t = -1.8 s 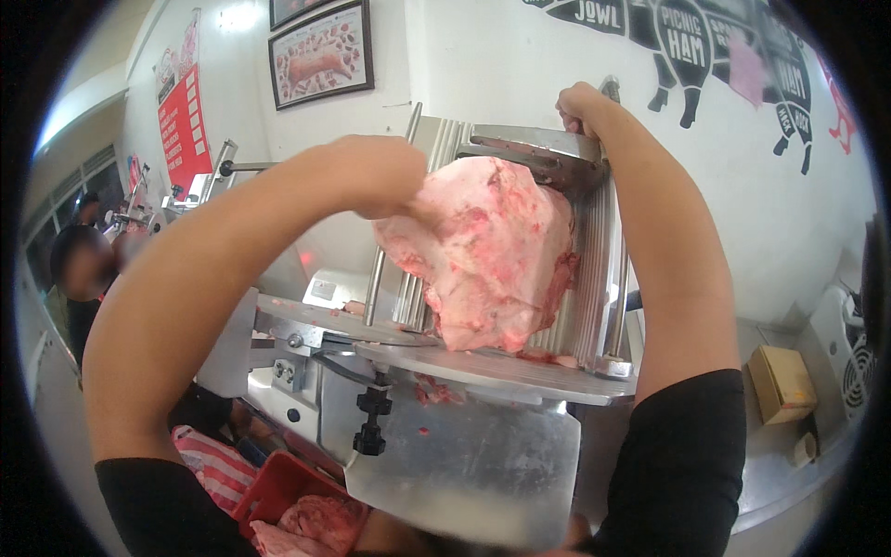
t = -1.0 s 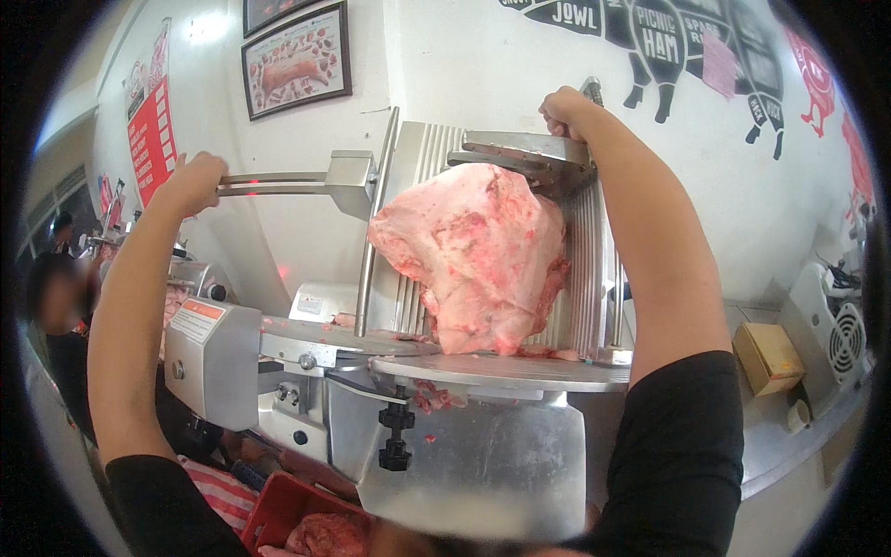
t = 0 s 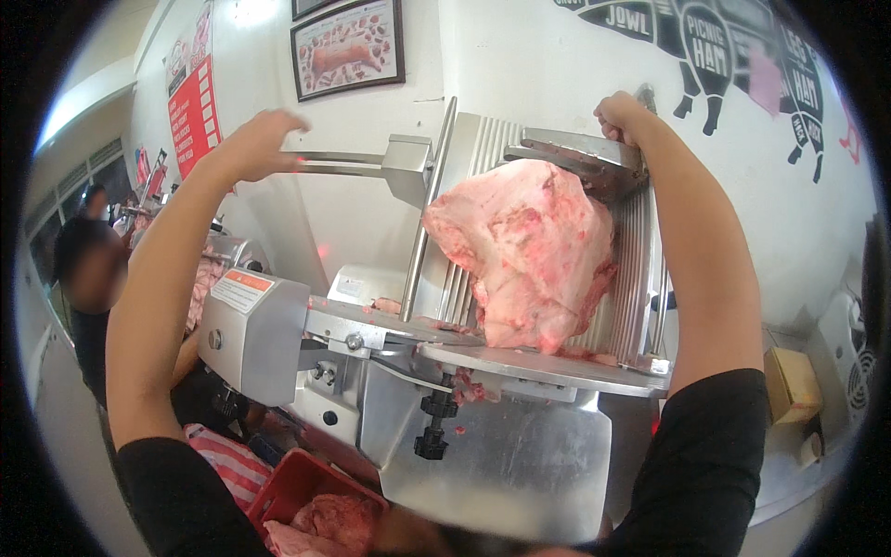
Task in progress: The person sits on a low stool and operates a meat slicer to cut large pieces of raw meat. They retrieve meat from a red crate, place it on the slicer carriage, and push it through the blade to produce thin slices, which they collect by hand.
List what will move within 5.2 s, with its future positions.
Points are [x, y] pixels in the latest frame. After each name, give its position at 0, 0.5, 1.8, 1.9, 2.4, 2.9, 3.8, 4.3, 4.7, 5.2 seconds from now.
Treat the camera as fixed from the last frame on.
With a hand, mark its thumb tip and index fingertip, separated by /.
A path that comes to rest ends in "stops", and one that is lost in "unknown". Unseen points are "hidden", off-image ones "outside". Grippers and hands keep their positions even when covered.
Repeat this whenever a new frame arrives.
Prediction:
large chunk of raw pork: [529, 252] [530, 253] [539, 256] [539, 255] [544, 258] [540, 257] [469, 250] stops
spiked metal meat clamp: [581, 153] [580, 156] [577, 156] [577, 154] [574, 148] [572, 151] [558, 173] stops
sliding metal guide rod with black knob: [341, 170] hidden [313, 167] stops
left hand: [290, 158]/[302, 129] [439, 244]/[438, 218] [463, 267]/[525, 178] [463, 266]/[521, 175] [469, 279]/[486, 183] [455, 243]/[485, 183] [262, 485]/[301, 465] [447, 326]/[465, 325] [479, 336]/[480, 343] [440, 346]/[456, 345]
right hand: [595, 108]/[597, 114] [596, 110]/[595, 118] [600, 112]/[600, 124] [600, 112]/[601, 124] [597, 107]/[600, 119] [594, 110]/[600, 126] [656, 374]/[646, 373] [568, 438]/[559, 445] [581, 443]/[570, 448] [533, 505]/[545, 469]

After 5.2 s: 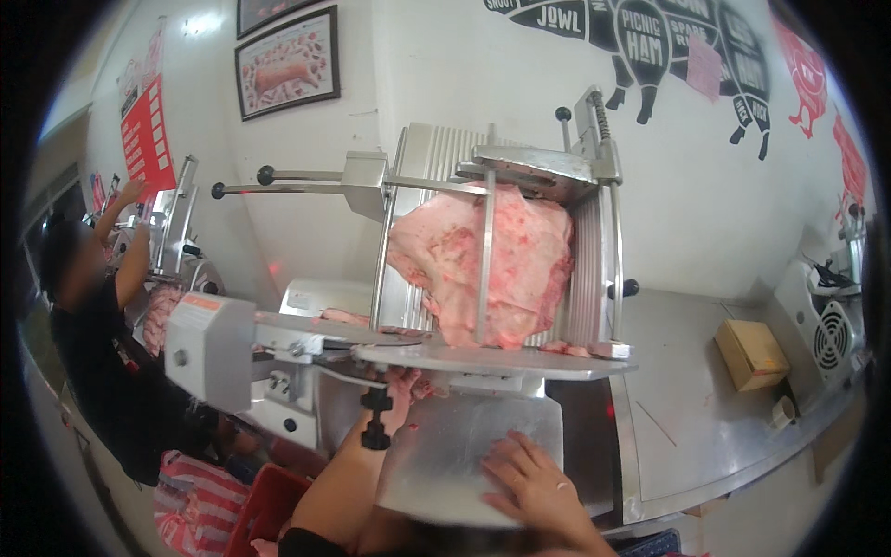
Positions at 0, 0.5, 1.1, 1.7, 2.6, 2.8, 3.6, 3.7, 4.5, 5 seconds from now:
bunch of thin pork scraps: [422, 387] [422, 388] [423, 390] [420, 381] [416, 368] [413, 375] [413, 386] [418, 389] [418, 395] [422, 402]
left hand: [383, 350]/[398, 348] [382, 376]/[399, 367] [397, 350]/[407, 345] [422, 328]/[432, 334] [409, 337]/[415, 332] [399, 343]/[411, 338] [398, 337]/[404, 335] [398, 336]/[403, 332] [414, 342]/[421, 339] [419, 358]/[428, 361]
right hand: [492, 493]/[497, 458] [499, 506]/[486, 472] [487, 500]/[489, 469] [499, 477]/[507, 456] [414, 385]/[428, 342] [413, 394]/[425, 344] [422, 394]/[423, 358] [424, 394]/[426, 356] stops

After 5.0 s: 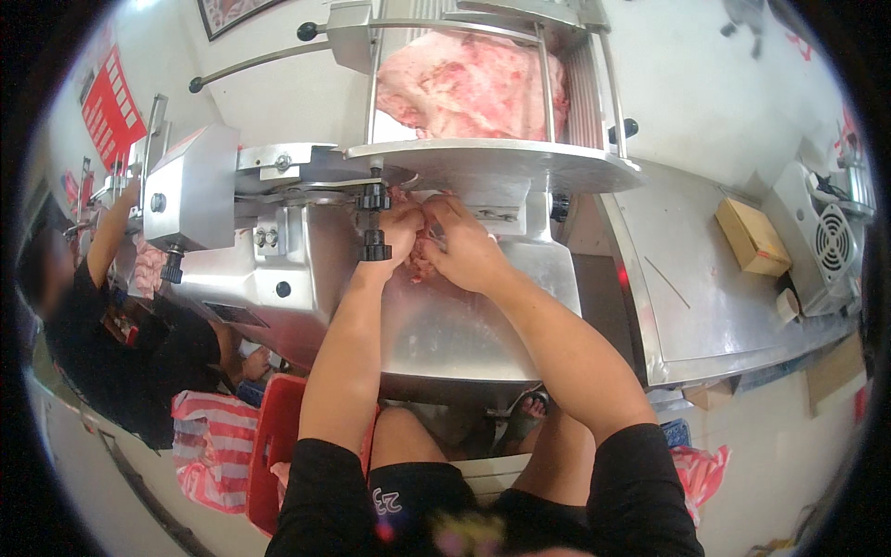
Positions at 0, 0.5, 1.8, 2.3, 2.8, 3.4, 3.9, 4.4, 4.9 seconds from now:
black slicer adjustment knob: [558, 206] [558, 206] [558, 206] [558, 206] [564, 207] [540, 201] [542, 198] [539, 205] [562, 209]
bunch of thin pork scraps: [423, 253] [416, 237] [416, 233] [415, 242] [424, 243] stops
left hand: [416, 213]/[425, 217] [401, 190]/[411, 191] [401, 191]/[410, 188] [401, 197]/[409, 191] [379, 191]/[390, 190] [376, 194]/[382, 199] [363, 192]/[374, 191] [377, 201]/[383, 197] [395, 195]/[398, 192]
right hand: [429, 241]/[427, 208] [427, 241]/[425, 197] [428, 237]/[423, 200] [424, 239]/[423, 218] [578, 204]/[573, 209] [549, 190]/[545, 189] [547, 187]/[541, 191] [542, 192]/[539, 194] [480, 248]/[495, 230]

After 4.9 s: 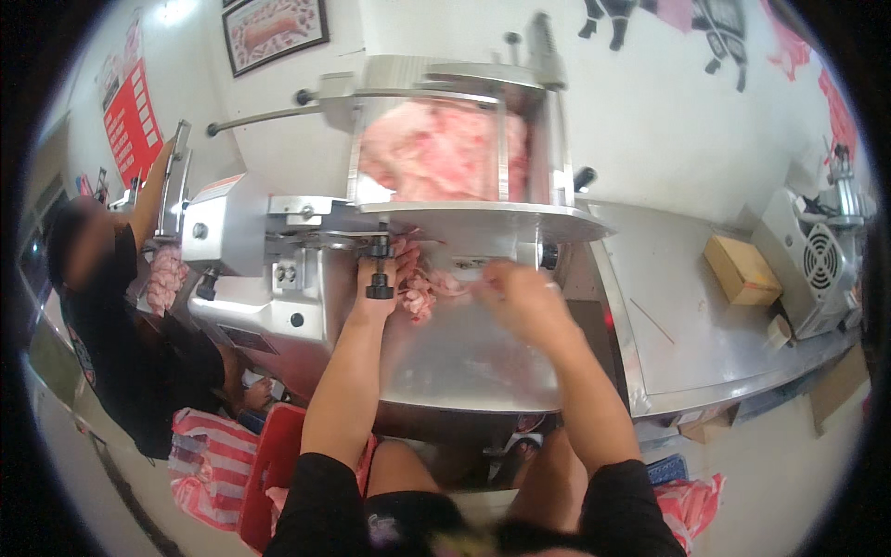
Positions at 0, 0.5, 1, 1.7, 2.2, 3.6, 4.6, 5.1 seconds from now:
bunch of thin pork scraps: [422, 290] [421, 300] [429, 305] [500, 288] [518, 286] hidden hidden hidden
left hand: [399, 242]/[401, 240] [405, 233]/[415, 235] [402, 234]/[410, 231] [412, 232]/[420, 232] [415, 237]/[415, 247] [406, 241]/[411, 247] [408, 236]/[410, 251] [407, 235]/[409, 241]
right hand: [472, 292]/[487, 277] [414, 315]/[420, 295] [423, 312]/[419, 294] [509, 304]/[503, 295] [521, 287]/[525, 279] [528, 336]/[516, 315] stops

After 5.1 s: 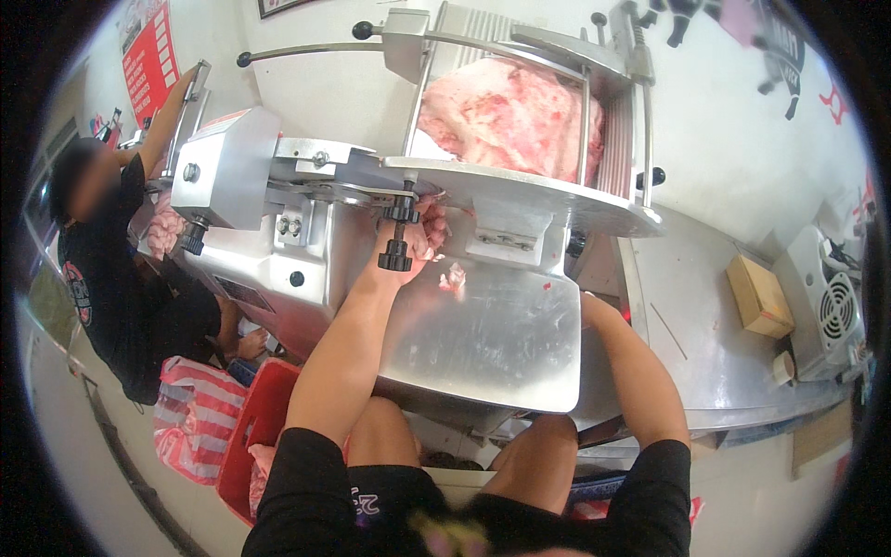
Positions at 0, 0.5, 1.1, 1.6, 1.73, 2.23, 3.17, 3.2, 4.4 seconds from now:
thin strip of sliced pork: [452, 280] [452, 280] [452, 280] [452, 280] [452, 280] [438, 274] [411, 264] [407, 266] [500, 303]
left hand: [430, 200]/[431, 207] [428, 200]/[433, 203] [443, 213]/[440, 218] [449, 219]/[452, 220] [444, 218]/[449, 220] [431, 206]/[434, 211] [412, 210]/[419, 218] [411, 210]/[418, 218] [512, 310]/[506, 284]
right hand: [537, 321]/[524, 303] [535, 309]/[523, 302] [534, 333]/[528, 325] [576, 293]/[579, 284] [556, 264]/[558, 253] [417, 252]/[442, 210] [424, 309]/[412, 292] [426, 313]/[413, 295] [562, 287]/[557, 277]

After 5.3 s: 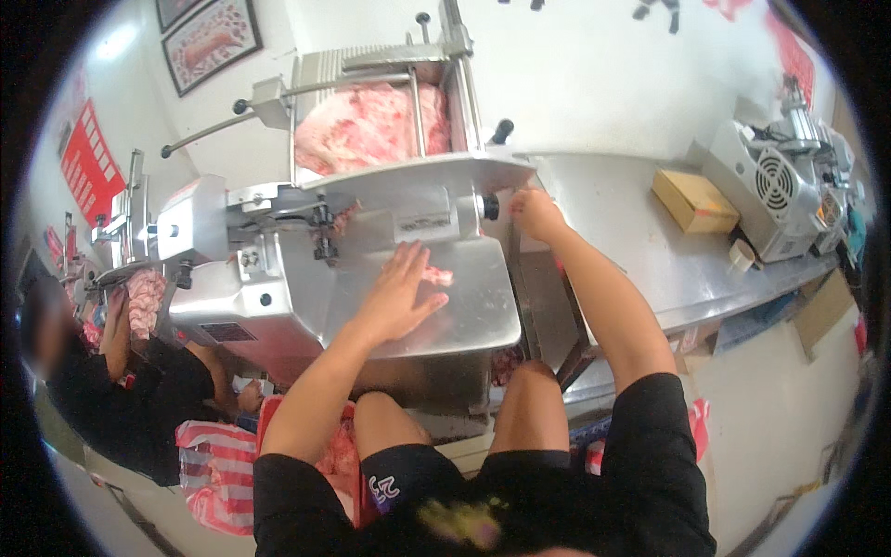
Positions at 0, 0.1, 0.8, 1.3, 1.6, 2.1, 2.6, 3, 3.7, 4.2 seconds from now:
large chunk of raw pork: [373, 128] [373, 128] [373, 128] [369, 149] [364, 153] [361, 146] [356, 150] [357, 154] [344, 130] [361, 145]
spiked metal meat clamp: [394, 58] [394, 58] [373, 68] [369, 47] [365, 42] stops
sliding metal guide rod with black knob: [326, 85] [326, 85] [304, 85] [224, 98] stops
thin strip of sliced pork: [433, 276] [406, 277] stops
left hand: [435, 305]/[415, 257] [429, 314]/[416, 266] [386, 146]/[383, 133] [329, 167]/[309, 162] [296, 161]/[291, 147] [289, 129]/[296, 110] [287, 143]/[290, 110] [287, 167]/[287, 121] [306, 96]/[308, 74] [312, 154]/[302, 143]
right hand: [502, 209]/[504, 205] [505, 191]/[508, 186] [415, 66]/[412, 47] [403, 40]/[403, 21] stops

